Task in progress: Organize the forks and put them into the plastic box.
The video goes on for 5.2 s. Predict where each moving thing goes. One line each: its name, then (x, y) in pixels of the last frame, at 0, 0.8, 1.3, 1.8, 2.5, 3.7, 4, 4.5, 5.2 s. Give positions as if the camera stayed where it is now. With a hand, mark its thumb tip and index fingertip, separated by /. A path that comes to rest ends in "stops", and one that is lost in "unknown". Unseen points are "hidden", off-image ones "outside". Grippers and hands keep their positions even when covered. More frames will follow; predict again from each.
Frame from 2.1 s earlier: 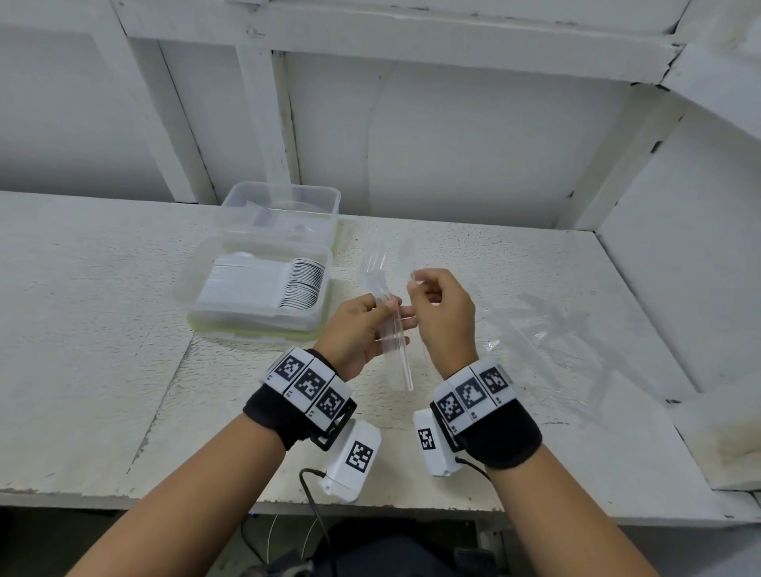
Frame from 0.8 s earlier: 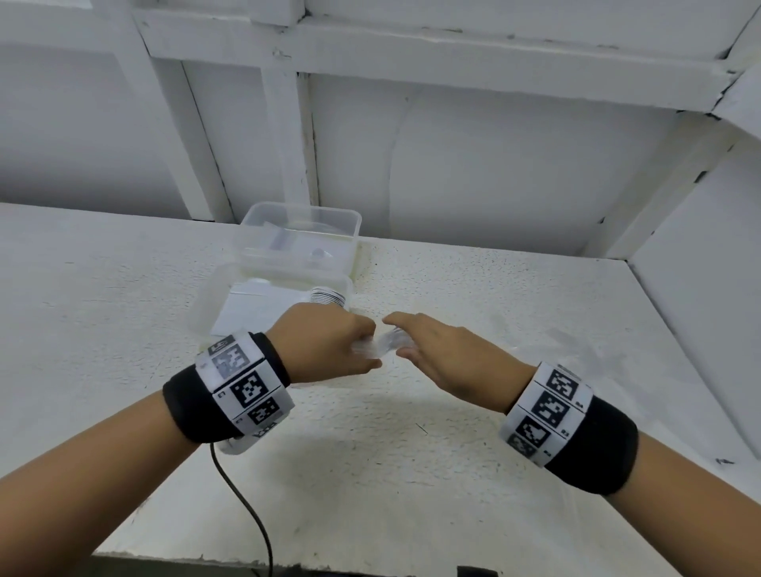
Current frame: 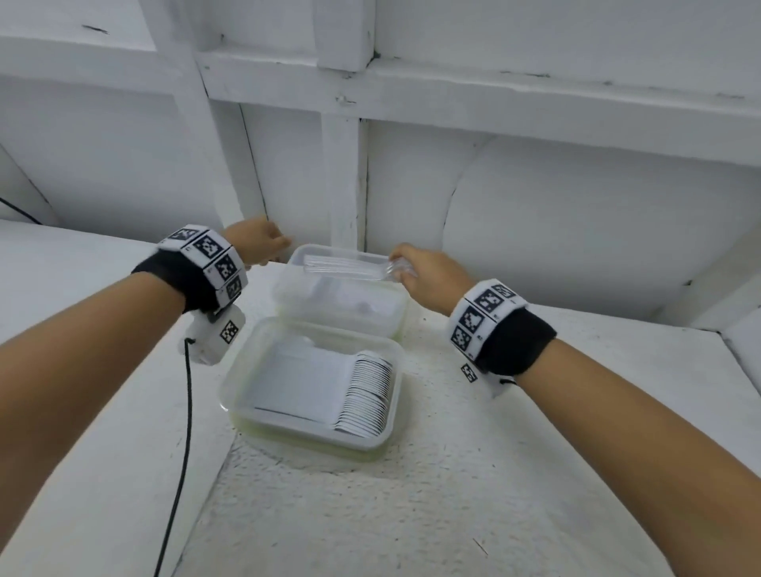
bunch of clear plastic forks: (351, 268) (332, 288) (328, 297) (327, 298) hidden hidden hidden hidden hidden
bunch of clear plastic forks: hidden hidden hidden hidden hidden (608, 545) (589, 558) (590, 557) (475, 488)
bunch of clear plastic forks: hidden hidden hidden hidden hidden outside outside outside (650, 541)
left hand: (287, 239)/(275, 253) (278, 276)/(276, 287) (280, 276)/(277, 286) (281, 275)/(276, 285) (374, 281)/(384, 284) (578, 529)/(580, 508) (512, 502)/(529, 479) (593, 573)/(589, 530) (456, 469)/(447, 471)
right hand: (398, 268)/(389, 258) (366, 298)/(363, 289) (357, 300)/(358, 294) (357, 299)/(357, 297) (456, 333)/(444, 327) outside/(667, 552) outside/(685, 570) outside (647, 563)/(630, 563)

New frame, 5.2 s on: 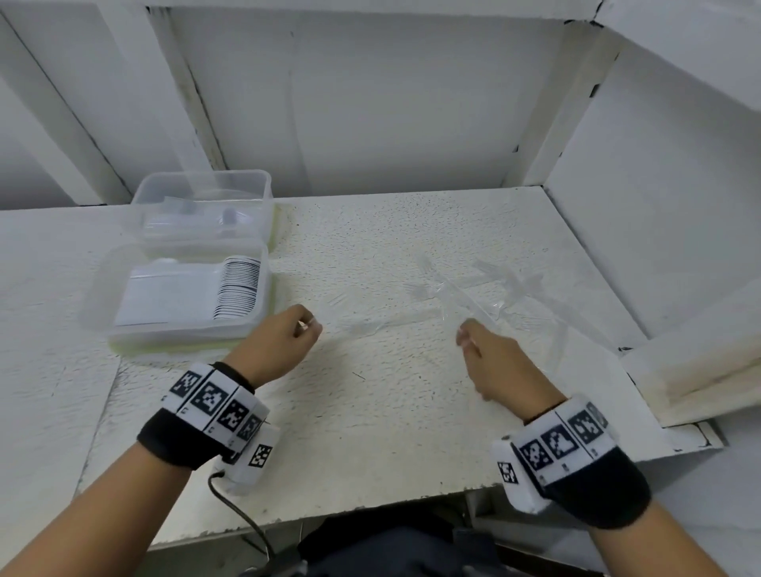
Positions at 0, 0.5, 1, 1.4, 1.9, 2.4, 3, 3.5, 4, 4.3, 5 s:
bunch of clear plastic forks: (339, 328) (390, 323) (409, 316) (379, 310) (374, 300) (406, 278) (344, 241) (308, 293) (311, 301) (334, 300) (340, 307)
bunch of clear plastic forks: (466, 324) (474, 309) (522, 326) (487, 296) (456, 280) (496, 275) (440, 234) (378, 275) (397, 264) (410, 257) (385, 261)
left hand: (321, 320)/(317, 325) (385, 322)/(383, 333) (411, 322)/(398, 327) (355, 339)/(376, 322) (371, 306)/(369, 316) (414, 285)/(399, 295) (362, 252)/(340, 266) (342, 286)/(325, 310) (297, 263)/(333, 279) (340, 284)/(348, 295) (338, 280)/(343, 305)
right hand: (464, 337)/(457, 344) (478, 307)/(474, 315) (511, 290)/(487, 314) (478, 305)/(462, 301) (460, 292)/(469, 297) (484, 271)/(480, 279) (417, 253)/(429, 253) (352, 297)/(356, 294) (372, 276)/(378, 282) (381, 256)/(387, 263) (349, 270)/(359, 275)

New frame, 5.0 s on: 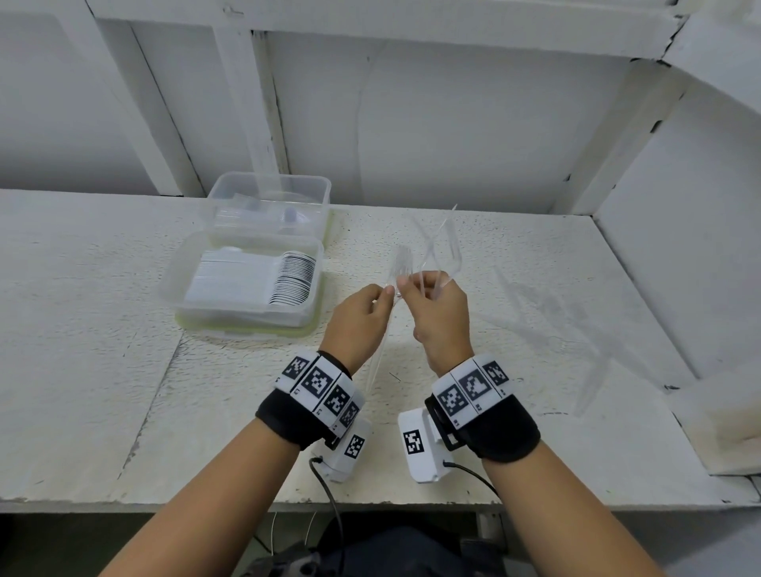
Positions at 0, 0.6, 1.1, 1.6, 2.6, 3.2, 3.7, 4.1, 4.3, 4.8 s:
bunch of clear plastic forks: (386, 307) (384, 316) (389, 322) (370, 306) (384, 320) (387, 320) (382, 327) (386, 324) (388, 321) (379, 309)
bunch of clear plastic forks: (435, 268) (436, 263) (441, 264) (444, 293) (414, 294) (411, 297) (453, 279) (419, 294) hidden hidden
left hand: (388, 282)/(388, 307) (388, 291)/(414, 317) (398, 301)/(422, 316) (381, 294)/(391, 302) (394, 302)/(402, 310) (393, 302)/(400, 313) (390, 303)/(397, 309) (391, 301)/(397, 304) (393, 304)/(398, 310) (383, 284)/(387, 290)
right hand: (400, 273)/(408, 279) (407, 269)/(413, 272) (406, 273)/(418, 275) (423, 292)/(418, 301) (403, 298)/(402, 276) (400, 299)/(393, 291) (430, 274)/(429, 273) (420, 292)/(414, 282) (396, 297)/(390, 286) (387, 296)/(383, 261)

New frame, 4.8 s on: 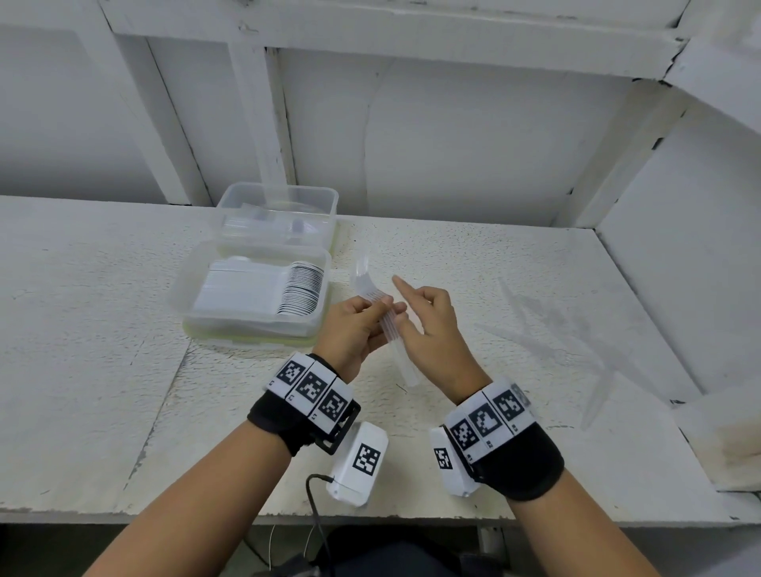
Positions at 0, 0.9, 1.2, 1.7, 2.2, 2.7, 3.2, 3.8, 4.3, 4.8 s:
bunch of clear plastic forks: (388, 321) (328, 222) (286, 232) (279, 201) (262, 199) (267, 215) (268, 227) hidden hidden hidden
left hand: (391, 296)/(396, 303) (341, 224)/(350, 231) (313, 229)/(316, 240) (290, 199)/(285, 205) (222, 198)/(221, 207) (218, 200)/(220, 210) (219, 201)/(222, 210) (213, 184)/(216, 190) (350, 201)/(360, 201) (514, 333)/(516, 331)
right hand: (396, 308)/(391, 274) (354, 232)/(360, 224) (335, 227)/(321, 190) (314, 197)/(307, 184) (301, 193)/(296, 186) (299, 211)/(294, 211) (296, 211)/(300, 215) (303, 187)/(308, 199) (456, 309)/(448, 305) (596, 385)/(583, 357)

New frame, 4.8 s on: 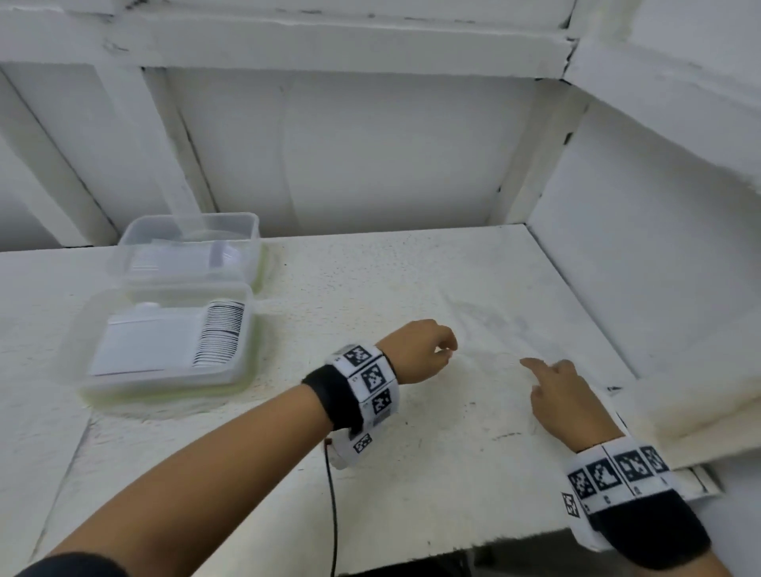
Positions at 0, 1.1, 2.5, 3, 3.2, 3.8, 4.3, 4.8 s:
bunch of clear plastic forks: (476, 339) (419, 316) (458, 334) (442, 328) (443, 330) (382, 343) (324, 357) (325, 348)
bunch of clear plastic forks: (535, 355) (513, 365) (529, 323) (519, 319) (535, 311) (443, 321) (407, 337) (385, 337)
left hand: (450, 346)/(453, 342) (402, 335)/(406, 331) (464, 353)/(448, 353) (459, 345)/(430, 331) (449, 352)/(435, 344) (383, 346)/(384, 365) (340, 345)/(340, 373) (332, 349)/(344, 363)
right hand: (536, 385)/(523, 357) (510, 375)/(505, 376) (514, 336)/(525, 333) (517, 334)/(523, 347) (524, 322)/(519, 326) (407, 314)/(407, 313) (380, 323)/(381, 336) (355, 338)/(354, 337)

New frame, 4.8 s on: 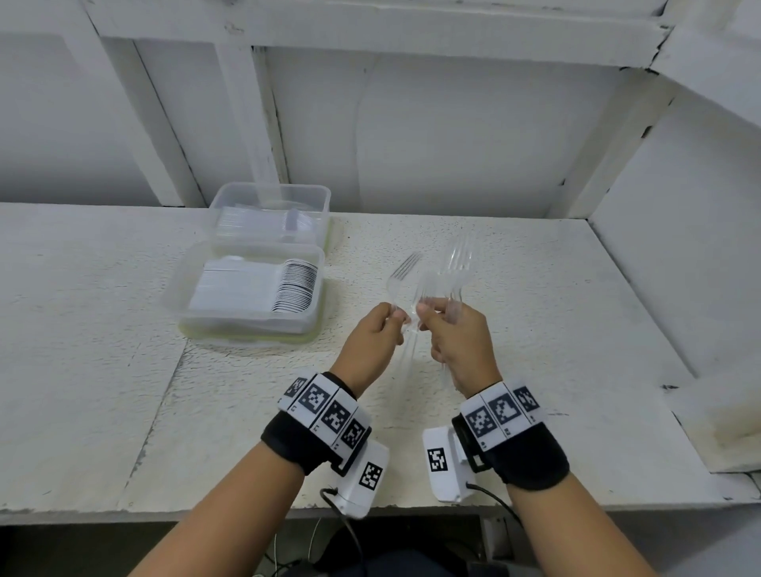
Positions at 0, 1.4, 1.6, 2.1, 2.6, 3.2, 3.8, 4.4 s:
bunch of clear plastic forks: (395, 307) (401, 328) (390, 311) (385, 307) (391, 310) (387, 311) (387, 317) (379, 320)
bunch of clear plastic forks: (449, 305) (453, 284) (453, 290) (431, 299) (414, 301) (414, 304) (406, 313) (404, 314)
left hand: (401, 309)/(409, 324) (406, 304)/(428, 334) (396, 298)/(414, 314) (395, 294)/(407, 304) (404, 300)/(417, 299) (399, 301)/(416, 305) (402, 314)/(415, 309) (385, 312)/(398, 308)
right hand: (422, 302)/(420, 302) (418, 278)/(427, 276) (445, 273)/(447, 276) (423, 294)/(416, 295) (412, 296)/(417, 300) (400, 299)/(415, 312) (405, 295)/(409, 322) (405, 304)/(392, 306)

